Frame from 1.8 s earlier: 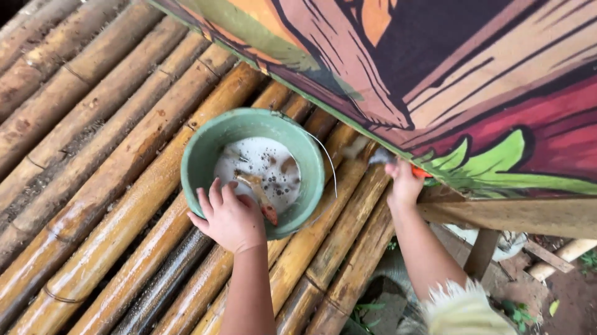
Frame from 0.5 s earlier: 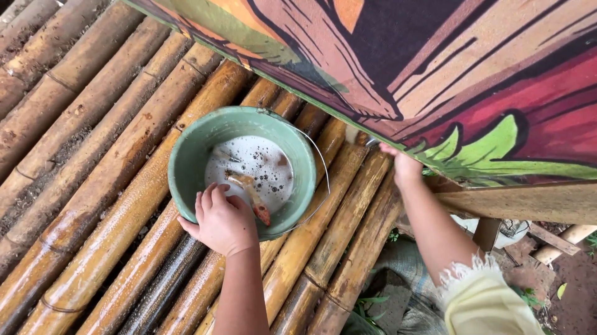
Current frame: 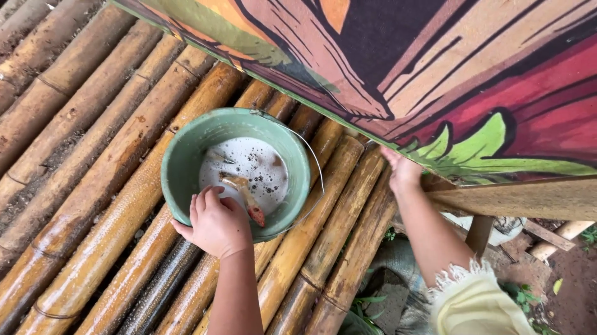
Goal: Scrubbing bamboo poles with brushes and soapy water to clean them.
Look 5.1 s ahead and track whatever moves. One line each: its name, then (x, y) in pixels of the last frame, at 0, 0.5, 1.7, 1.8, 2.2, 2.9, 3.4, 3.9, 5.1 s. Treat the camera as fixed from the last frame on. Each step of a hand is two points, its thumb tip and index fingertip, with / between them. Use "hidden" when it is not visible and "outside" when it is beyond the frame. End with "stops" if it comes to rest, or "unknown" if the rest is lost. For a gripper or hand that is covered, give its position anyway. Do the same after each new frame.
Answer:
paintbrush with orange handle tip: (386, 148) (356, 172) (379, 149) (367, 157) (388, 154) (359, 195) (363, 187) (381, 216) (416, 198)
right hand: (403, 152)/(404, 144) (360, 172)/(358, 168) (387, 146)/(388, 145) (372, 158)/(369, 155) (399, 149)/(398, 144) (365, 214)/(358, 212) (365, 202)/(360, 199) (383, 235)/(378, 235) (424, 207)/(429, 206)

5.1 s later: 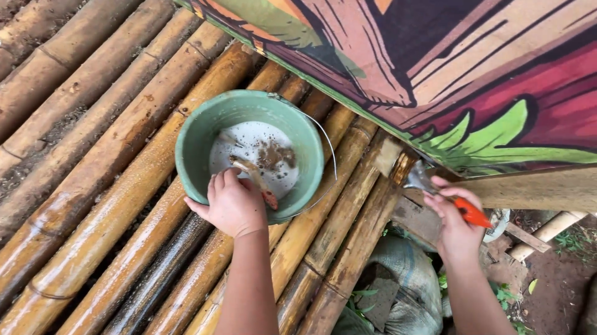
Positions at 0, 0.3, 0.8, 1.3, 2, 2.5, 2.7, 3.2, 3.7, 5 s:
green plastic bucket: (249, 157) (250, 157) (250, 157) (249, 157) (250, 157) (250, 156) (248, 157) (242, 162) (235, 159) (286, 220)
paintbrush with orange handle tip: (431, 187) (394, 176) (392, 172) (396, 207) (377, 242) (395, 216) (392, 213) (405, 187) (403, 204) (325, 215)
left hand: (239, 183)/(238, 176) (240, 182)/(240, 176) (241, 181)/(243, 177) (240, 182)/(242, 178) (240, 184)/(242, 175) (233, 182)/(242, 176) (232, 184)/(239, 178) (225, 188)/(226, 182) (216, 191)/(217, 183) (297, 288)/(259, 277)
right hand: (438, 196)/(443, 195) (391, 195)/(386, 189) (394, 178)/(388, 173) (396, 231)/(391, 228) (375, 261)/(372, 267) (395, 229)/(388, 232) (390, 230)/(383, 212) (406, 196)/(404, 197) (398, 212)/(402, 226) (329, 225)/(326, 220)

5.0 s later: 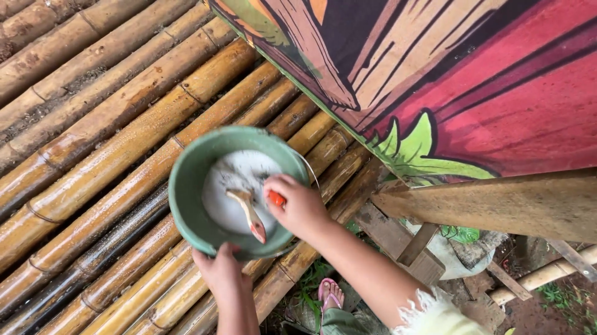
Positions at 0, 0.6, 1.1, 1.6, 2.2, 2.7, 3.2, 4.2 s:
green plastic bucket: (239, 193) (246, 230) (248, 229) (247, 230) (245, 202) stops
paintbrush with orange handle tip: (266, 191) (383, 199) (370, 193) (366, 202) (365, 219) (374, 203) (367, 215) (369, 194)
left hand: (232, 250)/(204, 236) (243, 281)/(223, 284) (240, 280)/(208, 283) (237, 282)/(206, 284) (229, 251)/(191, 248) stops
right hand: (268, 200)/(266, 195) (400, 195)/(395, 191) (373, 203)/(366, 196) (374, 217)/(368, 217) (370, 235)/(368, 234) (368, 217)/(373, 212) (360, 223)/(359, 217) (362, 198)/(367, 192)

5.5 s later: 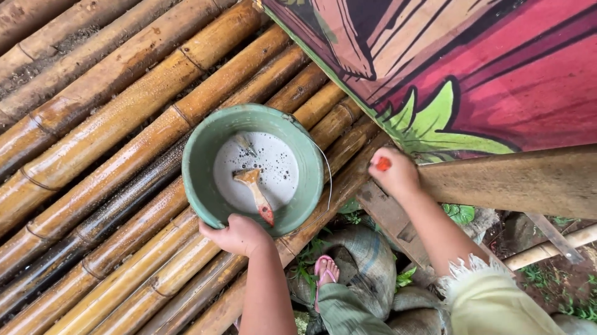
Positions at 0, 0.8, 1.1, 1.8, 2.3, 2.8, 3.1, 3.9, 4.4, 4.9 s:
paintbrush with orange handle tip: (379, 165) (369, 180) (377, 169) (357, 187) (366, 152) (363, 159) (347, 176) (285, 173) (366, 174) (353, 158)
right hand: (372, 173)/(374, 166) (371, 198)/(365, 196) (377, 185)/(375, 180) (357, 194)/(351, 193) (364, 171)/(357, 166) (356, 175)/(356, 170) (340, 194)/(342, 191) (285, 183)/(279, 175) (366, 186)/(363, 184) (358, 176)/(352, 175)

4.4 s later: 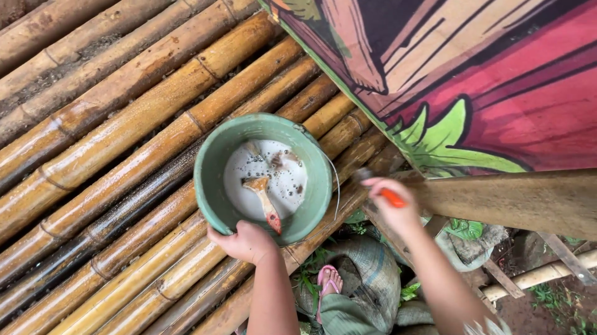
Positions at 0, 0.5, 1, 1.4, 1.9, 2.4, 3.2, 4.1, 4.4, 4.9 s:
paintbrush with orange handle tip: (375, 185) (362, 169) (380, 176) (380, 170) (371, 172) (345, 208) (363, 203) (395, 163) (288, 184) (287, 193)
left hand: (242, 228)/(206, 220) (243, 227)/(206, 221) (243, 226)/(206, 218) (242, 226)/(206, 218) (241, 226)/(206, 219) (242, 225)/(207, 219) (242, 225)/(209, 219) (240, 228)/(215, 220) (246, 226)/(217, 217) (246, 224)/(220, 217)
right hand: (374, 197)/(372, 195) (366, 186)/(360, 185) (376, 205)/(372, 202) (374, 189)/(370, 186) (366, 186)/(364, 182) (343, 217)/(342, 213) (367, 217)/(362, 216) (399, 184)/(411, 187) (293, 194)/(289, 193) (289, 205)/(287, 204)

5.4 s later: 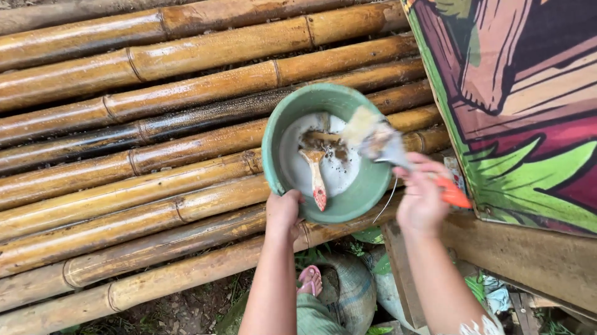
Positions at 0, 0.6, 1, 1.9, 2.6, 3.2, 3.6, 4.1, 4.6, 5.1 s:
green plastic bucket: (327, 154) (147, 252) (87, 277) (49, 249) (49, 234) (55, 227) (45, 238) (44, 234) (44, 231) (54, 229)
paintbrush with orange handle tip: (401, 158) (255, 213) (367, 165) (306, 162) (319, 157) (41, 235) (202, 175) (324, 178) (190, 252) (373, 204)
left hand: (301, 202)/(289, 189) (173, 307)/(168, 310) (129, 322)/(121, 317) (72, 308)/(23, 314) (57, 287)/(16, 305) (55, 291)/(26, 303) (39, 302)/(8, 312) (48, 295)/(1, 312) (46, 301)/(6, 304) (49, 299)/(10, 306)
right hand: (417, 172)/(422, 171) (255, 218)/(250, 218) (366, 163)/(363, 160) (301, 160)/(298, 161) (314, 162)/(307, 158) (57, 255)/(37, 253) (227, 175)/(229, 171) (335, 179)/(339, 175) (188, 260)/(182, 265) (367, 213)/(363, 213)

